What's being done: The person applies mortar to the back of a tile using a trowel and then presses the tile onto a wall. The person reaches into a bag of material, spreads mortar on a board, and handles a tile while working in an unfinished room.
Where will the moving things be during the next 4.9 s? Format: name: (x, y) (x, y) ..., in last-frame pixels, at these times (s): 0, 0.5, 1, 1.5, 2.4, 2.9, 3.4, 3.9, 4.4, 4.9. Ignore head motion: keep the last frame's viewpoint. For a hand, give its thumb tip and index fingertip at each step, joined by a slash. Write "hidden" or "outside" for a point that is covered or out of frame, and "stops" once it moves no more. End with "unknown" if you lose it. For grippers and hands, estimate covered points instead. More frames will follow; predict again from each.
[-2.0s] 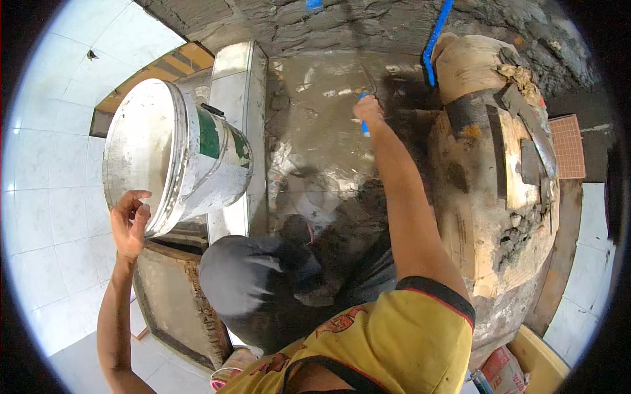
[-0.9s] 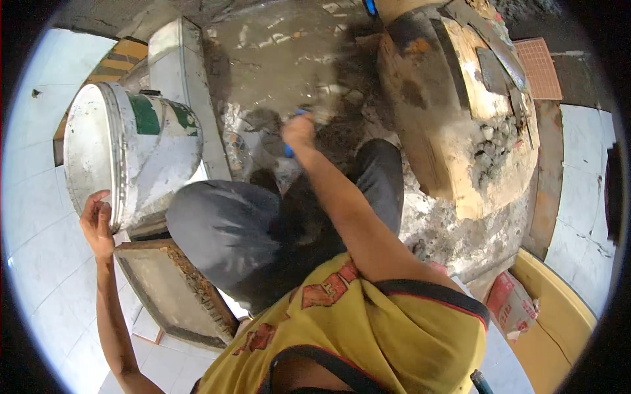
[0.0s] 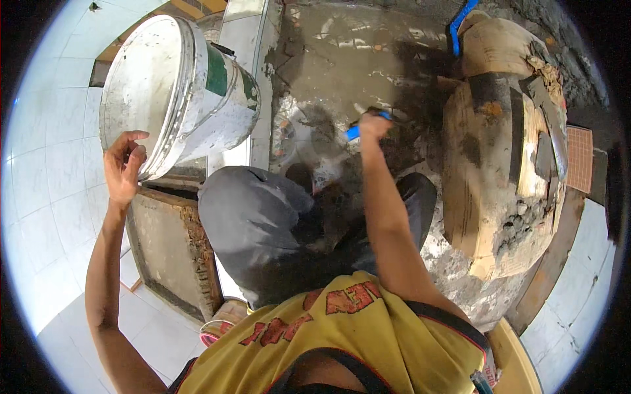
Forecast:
blue-handled trowel: (381, 115) (280, 117) (294, 64) (391, 155) (419, 358) (548, 252) (556, 200) (537, 255) (400, 134) (395, 110)
rectangular plywood board: (534, 150) (534, 150) (534, 150) (534, 150) (534, 150) (540, 149) (550, 173) (370, 129) (308, 91) (361, 107)
open white and red sack: (435, 315) (435, 315) (435, 315) (435, 315) (402, 331) (411, 338) (411, 338) (411, 338) hidden hidden
left hand: (139, 148)/(144, 137) (140, 151)/(146, 141) (140, 151)/(143, 138) (114, 116)/(106, 112) (420, 307)/(430, 299) (541, 145)/(536, 145) (555, 124)/(543, 105) (191, 146)/(205, 90) (254, 48)/(253, 44) (336, 74)/(335, 72)
right hand: (367, 113)/(380, 121) (276, 115)/(272, 127) (282, 68)/(294, 73) (374, 186)/(388, 168) (415, 351)/(418, 355) (543, 260)/(542, 255) (554, 209)/(555, 211) (529, 265)/(515, 270) (368, 166)/(389, 156) (375, 127)/(385, 125)

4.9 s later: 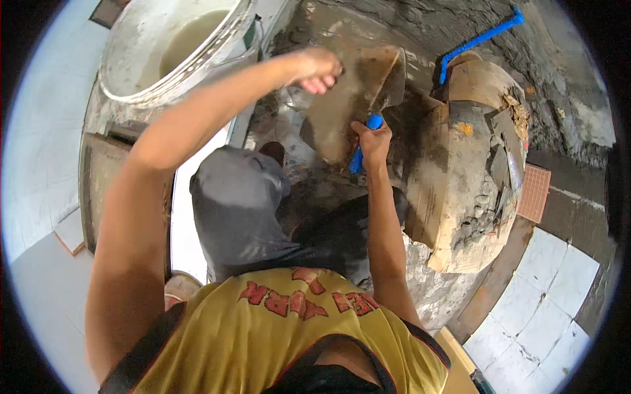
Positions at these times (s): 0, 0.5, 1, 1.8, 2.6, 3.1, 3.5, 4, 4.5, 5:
blue-handled trowel: (379, 113) (370, 94) (404, 74) hidden (355, 48) (350, 54) (376, 65) (375, 73) (387, 90) (363, 111)
rectangular plywood board: (350, 103) (337, 122) (315, 75) (333, 51) (299, 98) (302, 130) (314, 106) stops
left hand: (340, 69)/(337, 68) (346, 120)/(369, 102) (300, 101)/(293, 99) (303, 93)/(316, 65) (293, 96)/(294, 86) (293, 131)/(295, 124) (311, 119)/(304, 118) (308, 118)/(304, 116) (304, 120)/(303, 120) (296, 111)/(302, 113)
right hand: (357, 124)/(366, 124) (357, 120)/(364, 115) (401, 79)/(401, 85) (274, 108)/(274, 99) (357, 55)/(364, 48) (360, 58)/(352, 46) (379, 70)/(389, 68) (380, 81)/(386, 73) (390, 96)/(397, 93) (375, 118)/(377, 108)

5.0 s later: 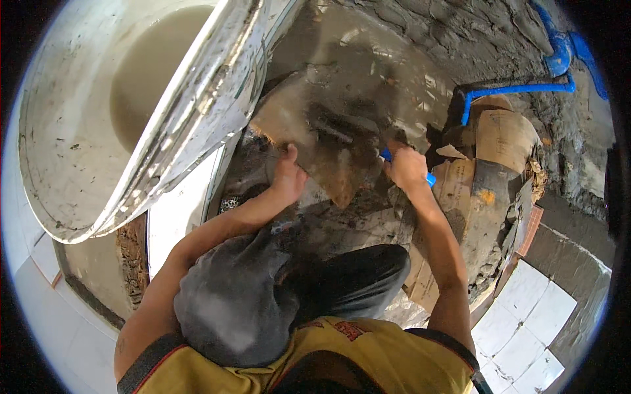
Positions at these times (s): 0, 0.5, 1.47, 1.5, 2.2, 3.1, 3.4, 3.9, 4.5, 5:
blue-handled trowel: (375, 149) (365, 67) (351, 140) (352, 143) (354, 145) (342, 378) (315, 393) (307, 387) (303, 385) (326, 390)
rectangular plywood board: (315, 138) (313, 139) (309, 137) (308, 136) (306, 145) (343, 215) (380, 323) (348, 365) (352, 352) (359, 345)
left hand: (294, 144)/(300, 143) (292, 149)/(296, 146) (290, 149)/(299, 153) (290, 149)/(298, 154) (290, 151)/(291, 151) (313, 198)/(317, 194) (385, 317)/(383, 316) (375, 357)/(368, 355) (381, 348)/(377, 345) (389, 345)/(382, 339)
right hand: (388, 161)/(391, 148) (375, 73)/(382, 66) (367, 153)/(371, 145) (368, 160)/(371, 152) (367, 159)/(370, 148) (322, 388)/(322, 387) outside (301, 391)/(295, 386) (298, 389)/(291, 383) outside/(315, 389)

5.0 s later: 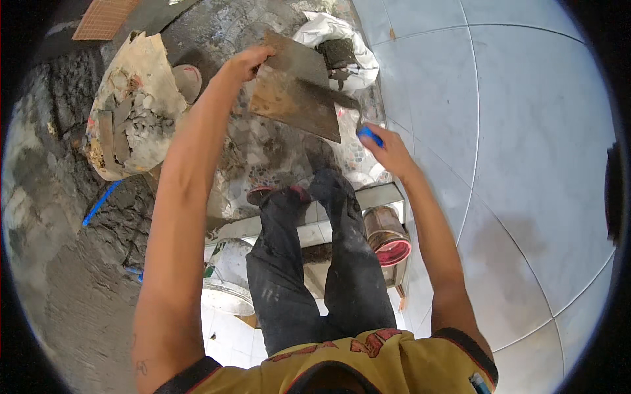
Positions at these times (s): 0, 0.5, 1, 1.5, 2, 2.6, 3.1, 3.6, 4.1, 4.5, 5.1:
blue-handled trowel: (356, 118) (352, 121) (349, 90) (354, 126) (330, 112) (180, 165) (145, 131) (205, 72) (295, 92) (315, 121) (364, 61)
rectangular plywood board: (294, 89) (285, 84) (283, 120) (295, 142) (265, 192) (215, 212) (214, 197) (226, 184) (241, 160) stops
left hand: (275, 51)/(277, 59) (264, 57)/(268, 63) (255, 98)/(254, 105) (262, 118)/(271, 122) (248, 203)/(257, 197) (217, 230)/(230, 224) (217, 218)/(228, 212) (230, 198)/(239, 200) (176, 179)/(177, 177) (111, 163)/(115, 161) (112, 176)/(114, 174)
right hand: (363, 139)/(363, 128) (358, 132)/(364, 127) (350, 100)/(357, 93) (371, 145)/(369, 133) (335, 129)/(340, 120) (190, 178)/(190, 167) (160, 145)/(164, 136) (216, 98)/(223, 93) (295, 120)/(304, 116) (312, 150)/(320, 144) (359, 81)/(368, 76)

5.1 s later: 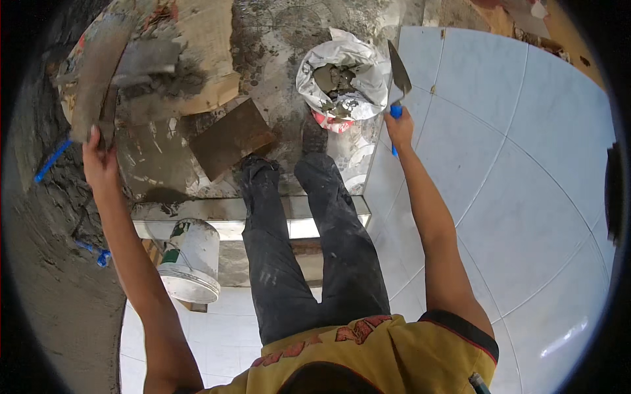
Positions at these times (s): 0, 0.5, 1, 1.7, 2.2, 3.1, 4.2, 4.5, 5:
blue-handled trowel: (398, 98) (393, 89) (394, 100) (422, 107) (430, 88) outside (66, 56) (77, 50) (80, 88)
rectangular plywood board: (232, 138) (232, 138) (232, 138) (232, 138) (232, 138) (232, 138) (170, 172) (123, 161) (115, 150)
open white and red sack: (342, 81) (342, 81) (342, 81) (355, 91) (370, 80) (284, 109) stops
bunch of flat grey scrap strips: (113, 71) (324, 69) (349, 86) (364, 82) (364, 82) hidden hidden hidden hidden
crumpled brown paper: hidden (74, 89) (74, 89) (74, 89) (74, 89) (74, 89) (74, 89) (74, 89) (99, 134)
crumpled grey rag: hidden hidden hidden hidden hidden hidden (60, 86) (60, 86) (63, 116)
left hand: (93, 128)/(93, 125) (292, 81)/(283, 75) (311, 70)/(321, 63) (307, 77)/(300, 85) (327, 64)/(321, 71) (256, 141)/(266, 147) (169, 192)/(174, 182) (124, 173)/(130, 168) (106, 162)/(118, 154)
right hand: (387, 113)/(395, 111) (379, 99)/(388, 101) (387, 113)/(392, 110) (408, 123)/(413, 123) (422, 108)/(429, 103) (208, 4)/outside (75, 56)/(76, 40) (83, 53)/(83, 36) (86, 88)/(86, 76)

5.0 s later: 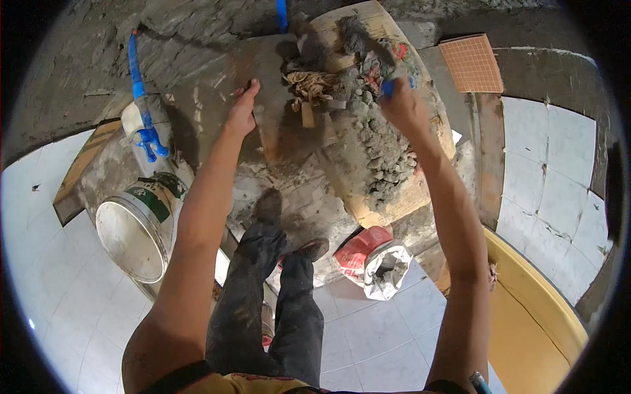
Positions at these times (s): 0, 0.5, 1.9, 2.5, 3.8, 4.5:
blue-handled trowel: (385, 79) (338, 100) (328, 133) (413, 111) (425, 110) (412, 135)
rectangular plywood board: (278, 98) (283, 98) (283, 123) (298, 144) (296, 138) (295, 134)
crumpled brown paper: (313, 87) (305, 91) (305, 138) (321, 148) stops
crumpled grey rag: (355, 37) (308, 63) (300, 101) (310, 115) stops
left hand: (256, 80)/(254, 86) (258, 78)/(250, 87) (263, 117)/(259, 118) (276, 137)/(272, 136) (273, 129)/(265, 128) (274, 128)/(260, 128)
right hand: (390, 97)/(397, 92) (345, 114)/(355, 108) (336, 156)/(342, 149) (401, 124)/(411, 121) (422, 128)/(428, 123) (407, 150)/(415, 143)

